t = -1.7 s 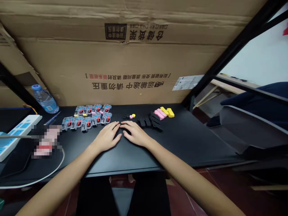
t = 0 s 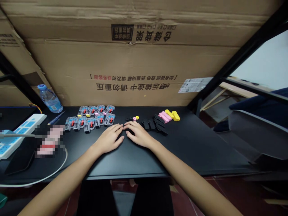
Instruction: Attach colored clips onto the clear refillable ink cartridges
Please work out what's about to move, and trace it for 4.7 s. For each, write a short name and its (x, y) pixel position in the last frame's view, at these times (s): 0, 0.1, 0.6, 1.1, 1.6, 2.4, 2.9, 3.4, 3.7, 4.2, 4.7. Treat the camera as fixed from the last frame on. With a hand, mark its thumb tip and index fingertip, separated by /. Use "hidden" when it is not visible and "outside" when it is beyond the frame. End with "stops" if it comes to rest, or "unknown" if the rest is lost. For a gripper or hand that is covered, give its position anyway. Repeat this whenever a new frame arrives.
black plastic clip: (146, 125) (146, 125) (146, 125) hidden hidden (144, 124) (122, 120) (118, 118) (119, 119) (119, 120) (118, 121)
left hand: (123, 136)/(124, 127) (123, 136)/(126, 128) (114, 116)/(115, 108) (110, 123)/(112, 109) (110, 126)/(113, 113) (115, 127)/(116, 115) (119, 112)/(125, 111) (124, 117)/(119, 116) (126, 119)/(122, 117) (126, 121)/(122, 118) (127, 123)/(125, 123)
right hand: (127, 131)/(123, 130) (127, 131)/(123, 130) (127, 131)/(124, 130) (132, 110)/(129, 108) (138, 112)/(135, 112) (145, 130)/(141, 120) (122, 128)/(120, 110) (135, 115)/(132, 112) (131, 120)/(128, 116) (133, 117)/(131, 112) (129, 115)/(127, 115)

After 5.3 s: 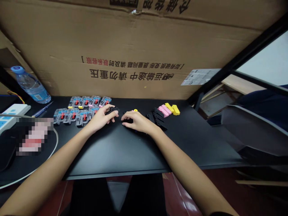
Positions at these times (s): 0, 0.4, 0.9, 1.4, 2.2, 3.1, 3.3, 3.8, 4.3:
left hand: (120, 111)/(117, 110) (121, 112)/(118, 111) (119, 110)/(115, 107) (118, 111)/(117, 106) (122, 116)/(121, 112) (116, 105)/(119, 110) (118, 109)/(119, 111) (116, 109)/(114, 106) (120, 111)/(118, 110)
right hand: (123, 123)/(121, 122) (122, 123)/(119, 122) (119, 123)/(114, 122) (126, 110)/(122, 108) (122, 114)/(120, 113) (121, 115)/(119, 115) (123, 115)/(121, 112) (123, 125)/(123, 122) (124, 114)/(123, 113)

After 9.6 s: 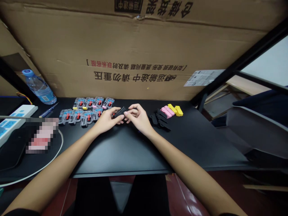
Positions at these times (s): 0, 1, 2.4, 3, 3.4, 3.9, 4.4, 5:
black plastic clip: (120, 113) (120, 109) (133, 111) (131, 110) (130, 112) (127, 115) stops
clear ink cartridge: hidden hidden (114, 116) (116, 109) (117, 110) (119, 116) (118, 115) (117, 114)
left hand: (125, 116)/(124, 110) (120, 113)/(119, 108) (115, 119)/(119, 107) (124, 111)/(120, 103) (127, 116)/(123, 104) (127, 123)/(126, 109) (125, 123)/(124, 114) (126, 121)/(123, 114)
right hand: (124, 113)/(130, 109) (124, 111)/(124, 110) (131, 105)/(130, 110) (130, 107)/(129, 107) (130, 109)/(127, 110) (127, 111)/(126, 109) (126, 113)/(124, 106) (122, 118)/(122, 107)

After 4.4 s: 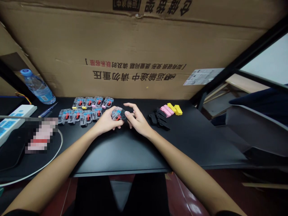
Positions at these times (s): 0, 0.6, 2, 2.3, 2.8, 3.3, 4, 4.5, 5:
clear ink cartridge: (117, 115) (116, 113) (117, 116) (116, 116) (116, 116) (116, 116) (116, 117) (121, 108) (123, 107)
left hand: (124, 123)/(123, 114) (125, 121)/(122, 113) (122, 117)/(123, 107) (121, 117)/(122, 106) (121, 117)/(122, 106) (121, 117)/(122, 106) (120, 115)/(123, 105) (124, 114)/(124, 110) (124, 115)/(120, 116)
right hand: (125, 112)/(123, 106) (121, 118)/(122, 107) (126, 117)/(129, 114) (124, 117)/(126, 113) (125, 116)/(126, 112) (124, 118)/(125, 113) (125, 118)/(126, 113) (126, 111)/(129, 113) (128, 111)/(127, 113)

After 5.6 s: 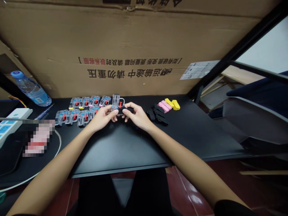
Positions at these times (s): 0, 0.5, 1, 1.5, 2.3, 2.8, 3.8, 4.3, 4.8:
black plastic clip: (124, 112) (124, 111) (124, 111) (127, 109) (129, 109) (130, 109) (129, 110) (128, 111) (125, 109)
clear ink cartridge: (118, 104) (118, 103) (118, 104) (122, 112) (122, 116) (122, 117) (122, 115) (120, 103) (120, 100)
left hand: (122, 111)/(117, 114) (121, 111)/(117, 115) (121, 113)/(116, 114) (114, 113)/(120, 108) (112, 113)/(121, 108) (111, 112)/(122, 108) (111, 112)/(121, 108) (119, 111)/(119, 108) (122, 108)/(116, 112)
right hand: (121, 110)/(123, 110) (122, 110)/(125, 110) (122, 112)/(126, 110) (126, 110)/(125, 105) (129, 111)/(120, 107) (130, 112)/(122, 107) (128, 112)/(121, 108) (131, 105)/(125, 109) (123, 110)/(124, 110)

